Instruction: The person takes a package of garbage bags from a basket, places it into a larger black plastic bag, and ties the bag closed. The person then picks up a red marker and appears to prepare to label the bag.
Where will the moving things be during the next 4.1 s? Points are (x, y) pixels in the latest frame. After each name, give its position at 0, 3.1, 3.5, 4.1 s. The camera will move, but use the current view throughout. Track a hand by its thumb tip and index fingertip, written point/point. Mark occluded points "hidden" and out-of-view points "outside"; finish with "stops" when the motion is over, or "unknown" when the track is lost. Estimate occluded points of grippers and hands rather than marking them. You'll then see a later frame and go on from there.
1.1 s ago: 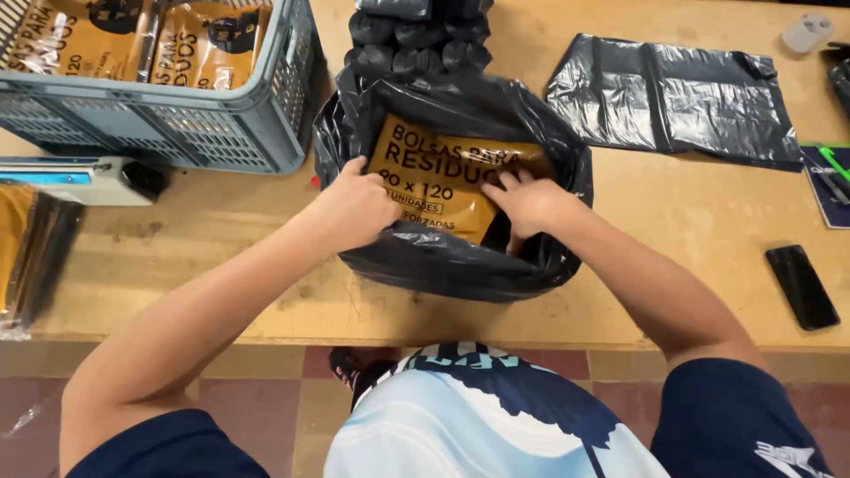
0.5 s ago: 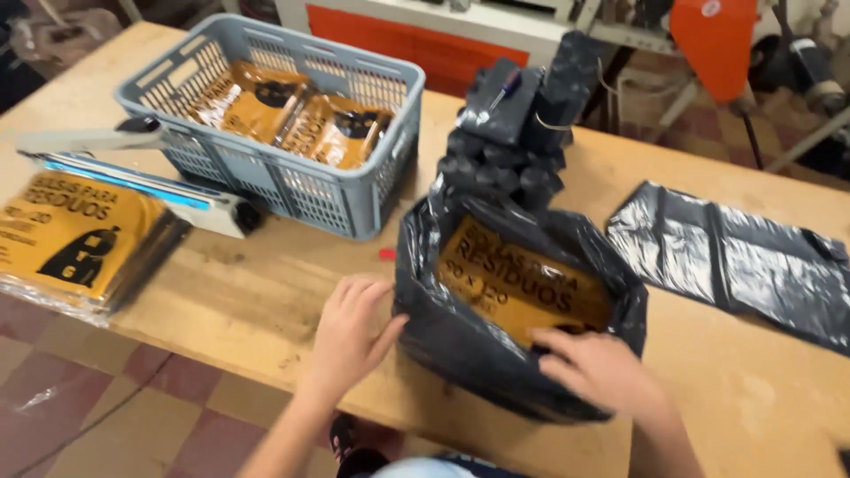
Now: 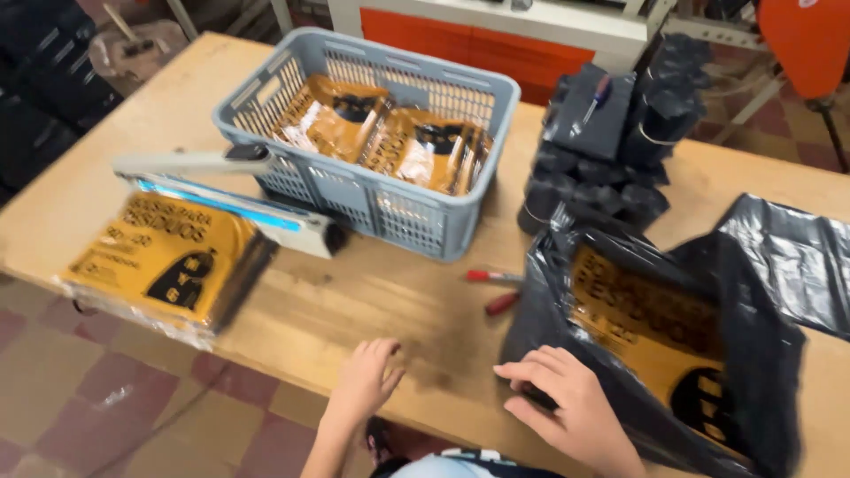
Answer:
yellow garbage bag package: (425, 150) (409, 240) (319, 309) (347, 325)
left hand: (401, 372)/(397, 351) (356, 297)/(392, 295) (292, 351)/(338, 316) (291, 321)/(269, 312)

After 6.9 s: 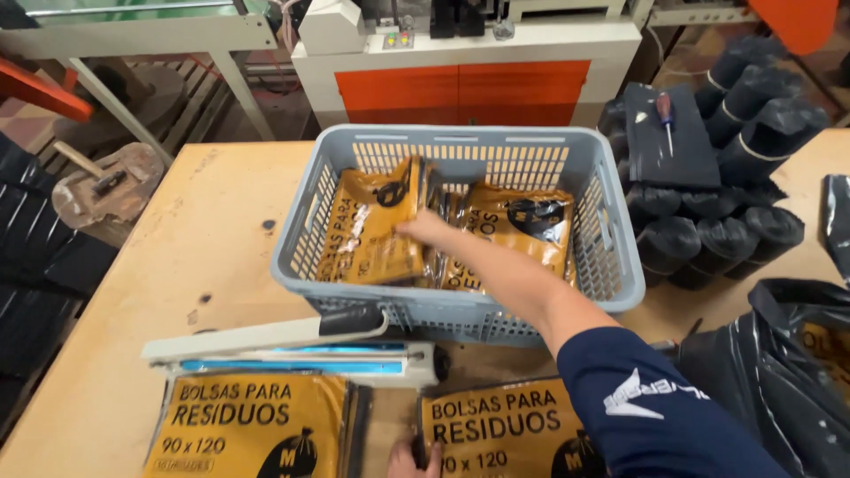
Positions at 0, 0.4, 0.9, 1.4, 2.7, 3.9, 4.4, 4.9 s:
yellow garbage bag package: (518, 438) (528, 458) outside outside outside hidden hidden hidden
bunch of yellow garbage bag packages: (376, 223) (443, 219) outside hidden outside (546, 465) outside outside
yellow garbage bag package: (515, 232) (515, 232) (515, 232) (515, 232) (515, 232) (514, 247) (504, 239) (598, 155)
left hand: (438, 442)/(414, 434) (440, 430)/(410, 421) (484, 425)/(456, 420) outside outside outside unknown
right hand: (396, 229)/(406, 240) (448, 181)/(449, 185) outside/(587, 474) (627, 467)/(592, 438) (697, 444)/(721, 443) (542, 267)/(572, 224) (520, 243)/(539, 233) (626, 197)/(652, 171)

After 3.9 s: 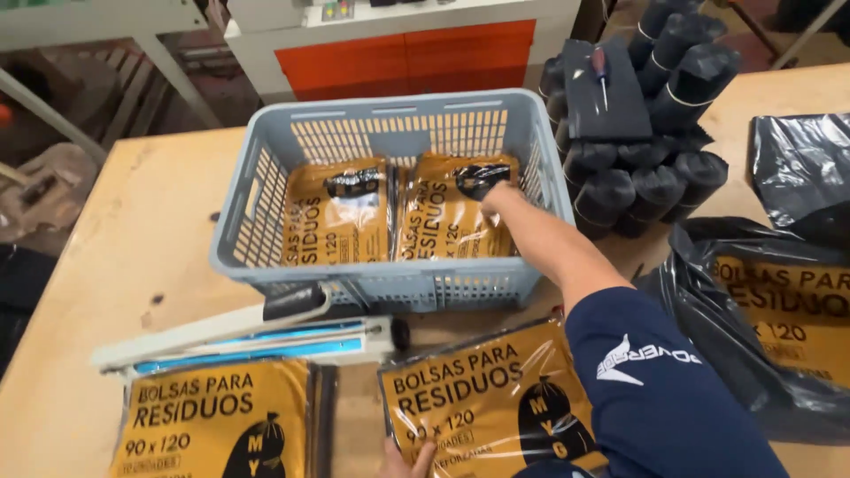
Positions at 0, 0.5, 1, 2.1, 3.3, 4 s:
bunch of yellow garbage bag packages: (491, 405) (445, 426) (378, 458) stops
yellow garbage bag package: (458, 210) (446, 205) (485, 106) (578, 417) (514, 399) (509, 395)
right hand: (487, 226)/(512, 181) (463, 206)/(481, 193) (531, 146)/(556, 118) (723, 337)/(682, 351) (563, 388)/(572, 373) (582, 395)/(583, 373)

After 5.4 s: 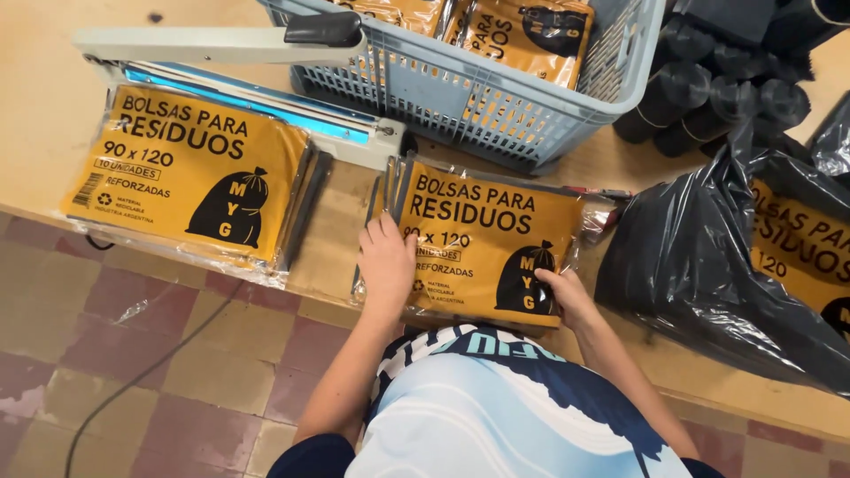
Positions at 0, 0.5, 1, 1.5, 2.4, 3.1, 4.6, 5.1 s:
yellow garbage bag package: (489, 246) (483, 246) (489, 249) (487, 249) (460, 248) (440, 260) (584, 339) (828, 330)
left hand: (413, 234)/(386, 219) (409, 250)/(424, 224) (410, 244)/(394, 228) (412, 239)/(384, 226) (408, 235)/(392, 226) (384, 253)/(368, 243) (516, 419)/(498, 375) outside
right hand: (522, 266)/(529, 273) (526, 273)/(532, 271) (514, 271)/(523, 269) (524, 274)/(530, 267) (522, 255)/(510, 261) (492, 283)/(488, 280) (721, 426)/(698, 326) (794, 384)/(780, 369)

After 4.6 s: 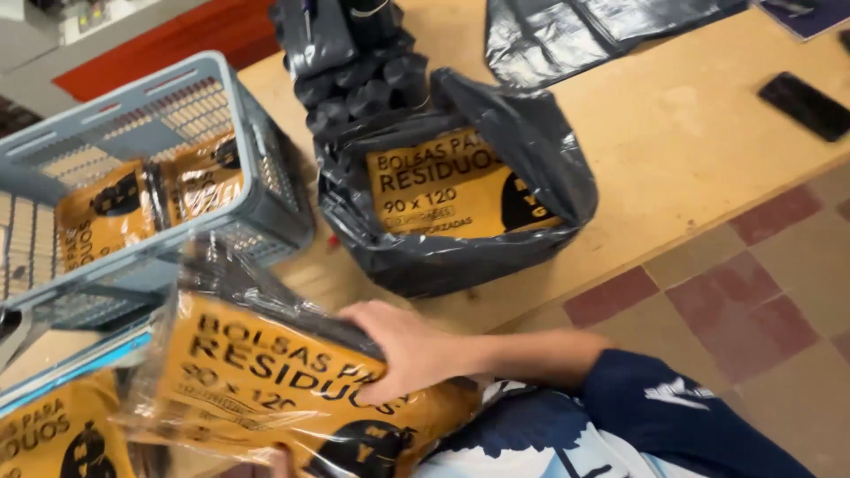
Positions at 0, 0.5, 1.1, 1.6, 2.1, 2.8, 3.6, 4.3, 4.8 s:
large black plastic bag: (454, 193) (454, 193) (500, 125) (454, 125) (460, 189) (447, 182) (433, 187) (431, 197) (465, 144)
yellow garbage bag package: (299, 385) (464, 233) (472, 270) (500, 209) (460, 190) (455, 175) (461, 139) (448, 127) (453, 161)
left hand: (334, 474)/(321, 443) (433, 187)/(437, 169) (531, 46)/(517, 75) (421, 167)/(400, 175) (383, 308)/(392, 310) (424, 293)/(398, 287) (589, 222)/(559, 216) (560, 168)/(548, 168) (582, 198)/(577, 182)
right hand: (361, 394)/(333, 323) (477, 287)/(492, 272) (492, 321)/(499, 307) (532, 254)/(534, 256) (472, 210)/(482, 215) (441, 241)/(475, 262) (572, 236)/(579, 245) (567, 133)/(567, 133) outside

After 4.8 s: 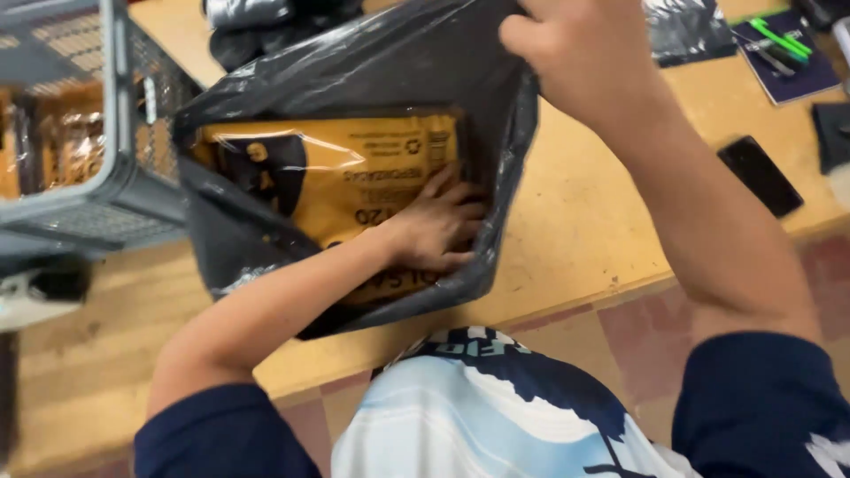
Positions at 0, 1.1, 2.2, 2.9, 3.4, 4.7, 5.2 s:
large black plastic bag: (359, 173) (353, 225) (398, 247) (424, 219) (441, 209) (431, 185) (445, 203)
yellow garbage bag package: (339, 193) (371, 204) (427, 165) (422, 208) (426, 203) (425, 175) (433, 169)
left hand: (477, 260)/(483, 234) (185, 159)/(179, 183) (416, 373)/(394, 379) (345, 139)/(300, 92) (326, 59)/(327, 50) (490, 148)/(494, 129) (468, 157)/(465, 122)
right hand: (547, 28)/(559, 53) (434, 270)/(476, 290) (394, 296)/(368, 284) (393, 171)/(390, 112) (374, 226)/(370, 143) outside (455, 346)/(453, 288)

